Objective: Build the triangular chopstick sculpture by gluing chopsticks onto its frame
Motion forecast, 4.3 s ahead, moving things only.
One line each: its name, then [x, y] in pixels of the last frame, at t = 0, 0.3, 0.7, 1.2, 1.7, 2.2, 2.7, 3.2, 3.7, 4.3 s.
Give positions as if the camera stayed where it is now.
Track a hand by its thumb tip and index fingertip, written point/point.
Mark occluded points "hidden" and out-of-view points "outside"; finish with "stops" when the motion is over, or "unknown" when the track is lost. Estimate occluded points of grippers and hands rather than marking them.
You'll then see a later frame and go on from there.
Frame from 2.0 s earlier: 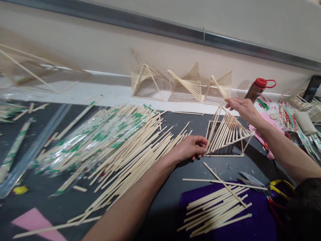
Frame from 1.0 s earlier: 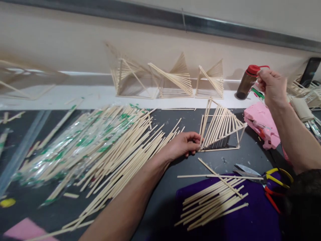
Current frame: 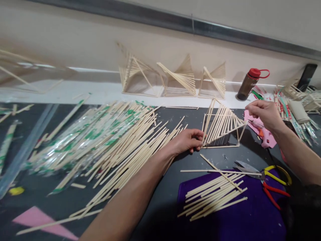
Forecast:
pink hot glue gun: [260, 129] [260, 129] [260, 129] [260, 129] [260, 129] [260, 129] [260, 129] [265, 130] [273, 114] [246, 102]
left hand: [204, 146]/[206, 139] [210, 131]/[206, 123] [220, 119]/[214, 116] stops
right hand: [248, 108]/[247, 110] [232, 103]/[229, 104] [223, 103]/[219, 107] [222, 103]/[218, 108] [222, 103]/[217, 107] [227, 103]/[222, 101] [280, 140]/[278, 143] [265, 135]/[269, 140] [273, 122]/[273, 122] [247, 108]/[247, 108]

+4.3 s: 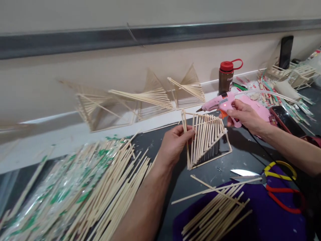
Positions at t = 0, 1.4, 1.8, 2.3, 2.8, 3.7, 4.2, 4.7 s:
pink hot glue gun: [223, 104] [220, 104] [218, 102] [256, 90] [258, 120] [255, 124] [258, 133] hidden
right hand: [225, 111]/[226, 110] [221, 113]/[224, 114] [219, 109]/[222, 109] [256, 98]/[255, 98] [259, 123]/[261, 126] [259, 131]/[259, 128] [223, 110]/[217, 111] unknown

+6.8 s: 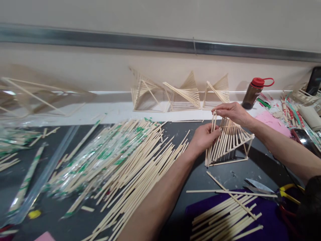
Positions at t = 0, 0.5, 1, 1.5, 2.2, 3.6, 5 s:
left hand: [222, 131]/[220, 132] [221, 130]/[217, 129] [220, 130]/[217, 133] [219, 132]/[218, 133] [219, 133]/[216, 133] [213, 135]/[212, 138] [214, 146]/[212, 144]

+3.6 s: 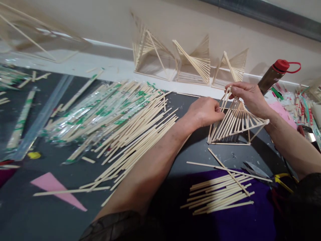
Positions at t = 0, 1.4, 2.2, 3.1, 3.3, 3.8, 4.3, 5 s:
left hand: [221, 115]/[218, 118] [220, 126]/[217, 124] stops
right hand: [230, 88]/[225, 90] [229, 89]/[225, 89] [229, 90]/[223, 86] [228, 88]/[224, 90] [228, 88]/[224, 90] [228, 88]/[224, 91] [228, 87]/[225, 93] [237, 78]/[230, 83]

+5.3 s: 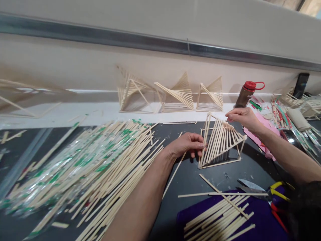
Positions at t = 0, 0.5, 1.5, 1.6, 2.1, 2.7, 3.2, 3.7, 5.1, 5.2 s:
pink hot glue gun: [263, 143] [263, 143] [288, 124] [285, 117] [243, 108] [238, 107] stops
right hand: [227, 116]/[226, 117] [276, 129]/[278, 135] [282, 134]/[280, 129] [279, 131]/[276, 122] [243, 120]/[242, 120] [239, 117]/[239, 115] [238, 118]/[238, 114] [239, 119]/[238, 114] [237, 109]/[236, 118] [237, 110]/[236, 118]

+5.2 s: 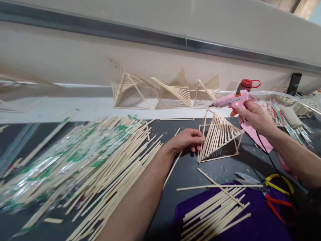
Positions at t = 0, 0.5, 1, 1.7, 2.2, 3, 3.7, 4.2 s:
pink hot glue gun: [236, 102] [252, 102] [266, 122] [255, 133] stops
left hand: [207, 142]/[203, 143] [207, 142]/[202, 142] [209, 141]/[203, 142] [208, 141]/[203, 142] [206, 141]/[204, 141] [203, 131]/[204, 128] [209, 138]/[208, 137] [208, 137]/[207, 136]
right hand: [235, 106]/[234, 114] [250, 109]/[250, 109] [265, 124]/[266, 127] [257, 121]/[254, 122] [217, 114]/[215, 114] [215, 112]/[216, 114] [213, 108]/[213, 110] [212, 107]/[211, 109]

